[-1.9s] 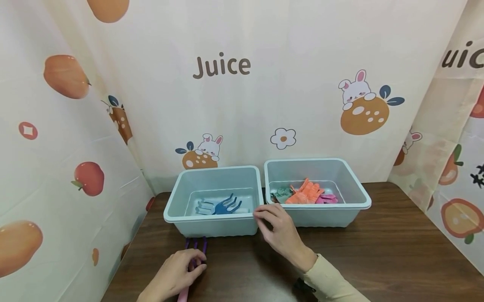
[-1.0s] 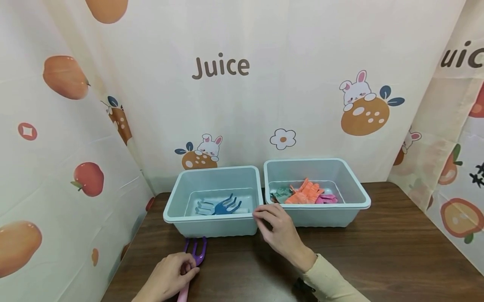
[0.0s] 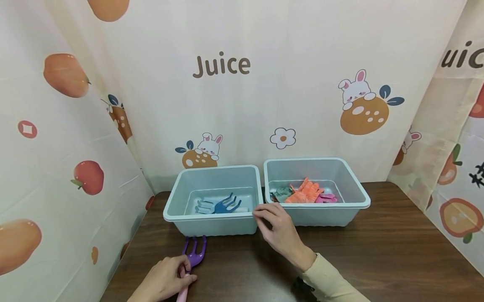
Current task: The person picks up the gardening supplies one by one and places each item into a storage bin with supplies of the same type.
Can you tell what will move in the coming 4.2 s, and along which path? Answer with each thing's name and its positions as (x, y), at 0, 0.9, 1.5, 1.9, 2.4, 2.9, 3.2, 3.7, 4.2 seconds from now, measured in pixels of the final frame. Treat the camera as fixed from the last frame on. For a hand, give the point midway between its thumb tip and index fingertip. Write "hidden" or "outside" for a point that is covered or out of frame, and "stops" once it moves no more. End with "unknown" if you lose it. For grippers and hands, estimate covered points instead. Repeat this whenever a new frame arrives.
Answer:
purple hand rake with pink handle: (191, 264) (189, 265) (191, 264) (199, 266) (204, 263) (204, 261) (204, 260) (203, 259) (202, 253)
left hand: (190, 281) (187, 279) (186, 279) (193, 278) (200, 270) (201, 267) (200, 266) (199, 265) (196, 260)

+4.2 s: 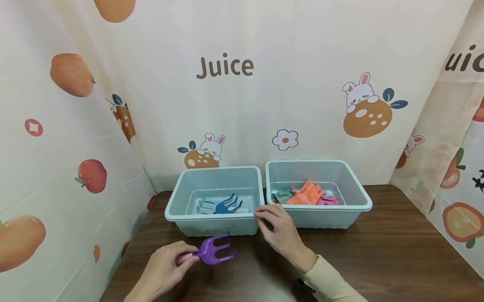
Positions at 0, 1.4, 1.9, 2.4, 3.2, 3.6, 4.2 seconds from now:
purple hand rake with pink handle: (203, 253) (197, 246) (197, 235) (195, 231) (196, 220) (198, 216) (203, 211)
left hand: (197, 260) (192, 253) (191, 241) (188, 237) (189, 227) (191, 222) (197, 216)

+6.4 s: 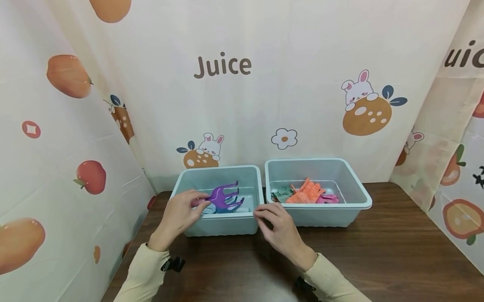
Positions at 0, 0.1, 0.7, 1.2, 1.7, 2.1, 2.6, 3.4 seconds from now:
purple hand rake with pink handle: (213, 199) (215, 198) (215, 197) (215, 196) (215, 193) (214, 192) (216, 193) (223, 211)

